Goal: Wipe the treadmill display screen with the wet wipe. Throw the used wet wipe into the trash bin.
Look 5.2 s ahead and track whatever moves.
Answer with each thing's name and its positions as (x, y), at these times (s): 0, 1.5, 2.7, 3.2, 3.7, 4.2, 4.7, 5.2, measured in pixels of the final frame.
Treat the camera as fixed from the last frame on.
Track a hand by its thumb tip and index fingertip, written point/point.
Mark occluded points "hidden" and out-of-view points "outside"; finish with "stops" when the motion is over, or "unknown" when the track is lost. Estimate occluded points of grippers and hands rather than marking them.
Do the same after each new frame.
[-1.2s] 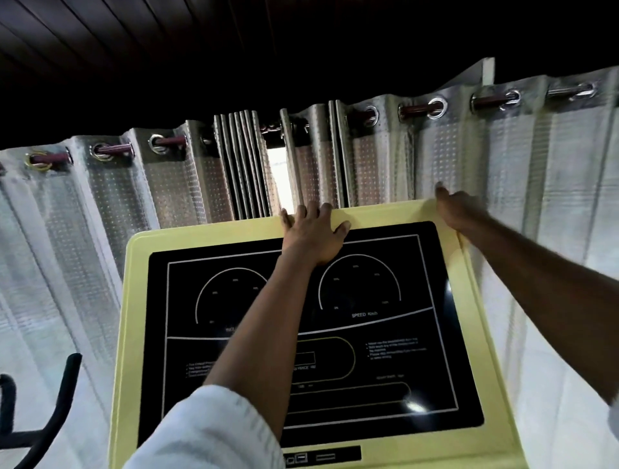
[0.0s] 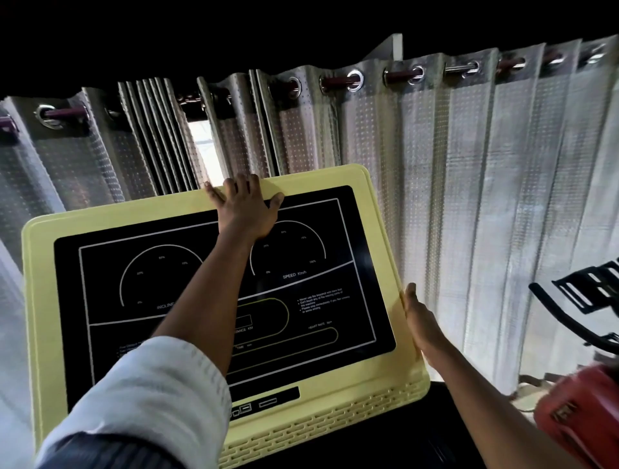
white wet wipe: hidden (256, 460) outside hidden hidden hidden hidden hidden
left hand: (280, 194)/(250, 175) (43, 419)/(47, 421) outside unknown
right hand: (408, 285)/(403, 293) (291, 428)/(285, 433) outside unknown

